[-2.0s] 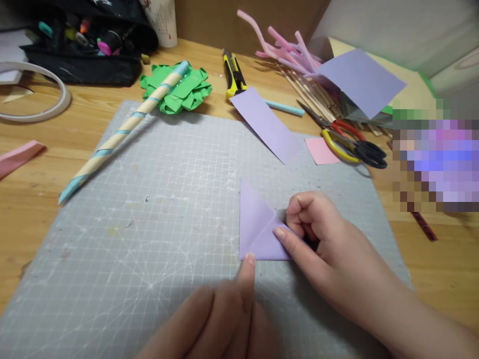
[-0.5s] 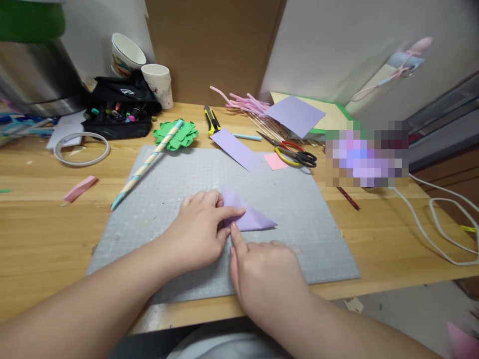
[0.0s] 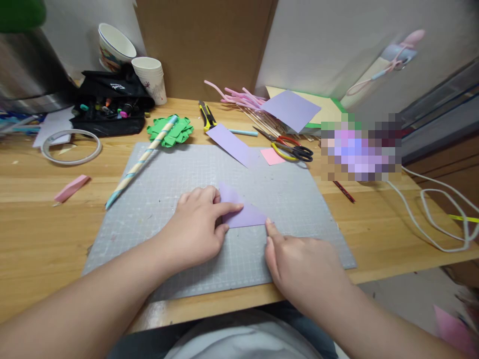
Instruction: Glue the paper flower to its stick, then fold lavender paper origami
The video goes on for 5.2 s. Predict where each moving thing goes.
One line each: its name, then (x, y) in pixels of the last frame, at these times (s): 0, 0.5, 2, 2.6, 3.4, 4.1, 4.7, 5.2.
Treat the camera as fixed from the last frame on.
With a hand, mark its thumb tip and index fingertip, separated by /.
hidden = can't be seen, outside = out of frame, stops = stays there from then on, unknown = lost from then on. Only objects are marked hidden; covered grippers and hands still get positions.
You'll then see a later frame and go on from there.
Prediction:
folded lavender origami paper: (239, 212) (243, 212) (222, 251) (194, 194) (223, 175) (229, 189) (244, 177) (234, 193)
left hand: (225, 222)/(242, 207) (235, 228)/(244, 207) (229, 209)/(209, 230) (185, 165)/(175, 183) (230, 203)/(224, 220) (236, 213)/(229, 224) (197, 187)/(178, 197) (227, 210)/(213, 236)
right hand: (272, 242)/(268, 222) (267, 229)/(260, 207) (237, 225)/(243, 225) (263, 189)/(267, 191) (240, 204)/(223, 209) (227, 220)/(233, 236) (255, 205)/(265, 223) (236, 225)/(246, 241)

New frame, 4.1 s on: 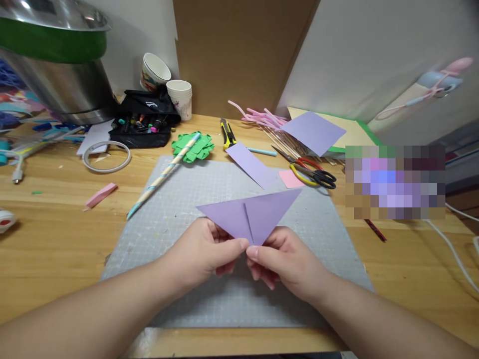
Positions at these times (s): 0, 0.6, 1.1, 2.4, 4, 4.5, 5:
folded lavender origami paper: (249, 215) (266, 207) (253, 221) (248, 216) (235, 207) (242, 215) (243, 216)
left hand: (255, 245)/(245, 254) (217, 212)/(198, 221) (245, 240)/(228, 266) (255, 235)/(248, 264) (242, 224)/(232, 235) (243, 233)/(237, 240) (242, 234)/(238, 241)
right hand: (244, 250)/(248, 267) (276, 239)/(285, 260) (254, 259)/(262, 278) (242, 244)/(247, 262) (388, 183)/(399, 182) (394, 184)/(402, 184) (394, 183)/(401, 183)

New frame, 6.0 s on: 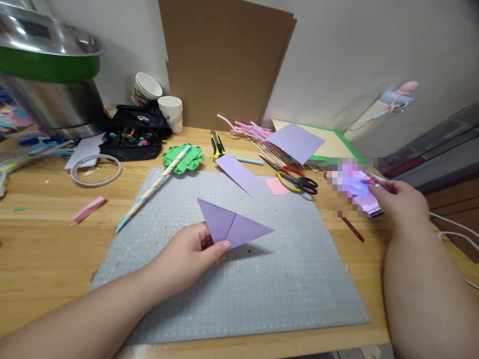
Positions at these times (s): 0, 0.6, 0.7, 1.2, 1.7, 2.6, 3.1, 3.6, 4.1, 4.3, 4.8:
folded lavender origami paper: (232, 225) (232, 226) (232, 226) (233, 226) (232, 226) (237, 229) (241, 241) (250, 247) (226, 224) (224, 235) (235, 229)
left hand: (231, 243)/(227, 251) (232, 244)/(226, 254) (232, 244)/(227, 254) (232, 244)/(227, 254) (233, 245)/(227, 253) (223, 224)/(208, 240) (225, 222)/(218, 243) (232, 262)/(237, 248) (213, 210)/(212, 207) (217, 213)/(212, 210) (226, 220)/(221, 234)
right hand: (367, 187)/(374, 188) (369, 186)/(374, 189) (368, 186)/(374, 189) (368, 186)/(371, 190) (404, 172)/(408, 168) (253, 216)/(233, 230) (250, 223)/(238, 219) (242, 229)/(237, 229) (225, 270)/(220, 261) (238, 260)/(223, 252) (249, 231)/(253, 246)

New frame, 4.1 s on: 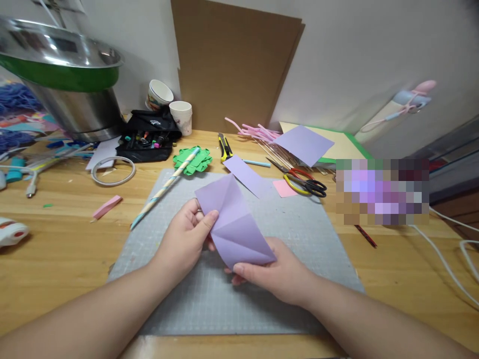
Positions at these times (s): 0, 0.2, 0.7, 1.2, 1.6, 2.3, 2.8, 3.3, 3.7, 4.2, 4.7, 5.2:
folded lavender origami paper: (234, 223) (233, 234) (242, 229) (258, 226) (255, 230) (249, 210) (245, 205) (254, 242) (261, 245) (275, 241) (253, 216) (246, 226)
left hand: (222, 210)/(220, 207) (226, 213)/(220, 209) (234, 219)/(229, 233) (250, 216)/(235, 235) (238, 222)/(235, 208) (240, 222)/(242, 221) (232, 213)/(233, 217) (243, 222)/(238, 237) (247, 225)/(245, 223) (254, 240)/(259, 230) (236, 213)/(233, 221) (234, 211)/(225, 220)
right hand: (233, 268)/(228, 260) (246, 258)/(231, 251) (256, 231)/(261, 246) (263, 221)/(252, 219) (256, 219)/(244, 220) (260, 221)/(255, 217) (271, 211)/(252, 223) (266, 232)/(251, 225) (251, 233)/(247, 228) (257, 227)/(245, 217) (270, 219)/(257, 211) (251, 234)/(241, 238)

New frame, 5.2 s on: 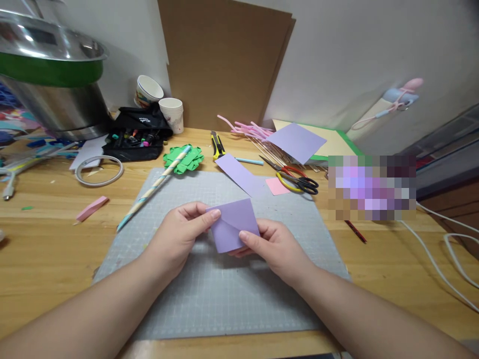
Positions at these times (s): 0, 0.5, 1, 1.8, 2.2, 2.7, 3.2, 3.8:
folded lavender origami paper: (235, 225) (244, 247) (238, 283) (234, 292) (236, 277) (249, 257) (242, 275) (232, 264)
left hand: (223, 211)/(214, 220) (236, 247)/(231, 255) (239, 242)/(228, 257) (243, 249)/(228, 263) (240, 241)/(227, 257) (235, 234)/(213, 251) (243, 246)/(230, 255) (237, 237)/(223, 247)
right hand: (239, 234)/(230, 238) (245, 249)/(238, 242) (238, 252)/(252, 261) (233, 259)/(241, 262) (239, 244)/(250, 252) (250, 225)/(264, 236) (239, 241)/(251, 251) (370, 180)/(382, 180)

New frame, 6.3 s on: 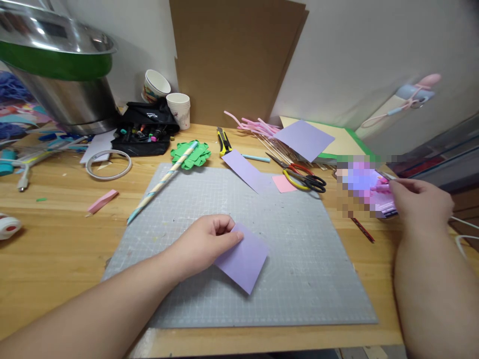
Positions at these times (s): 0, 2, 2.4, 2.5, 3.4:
folded lavender origami paper: (242, 258) (242, 258) (242, 259) (242, 259) (256, 241)
left hand: (246, 234)/(234, 243) (246, 236)/(235, 245) (247, 236)/(236, 245) (247, 236)/(236, 244) (239, 230)/(232, 233)

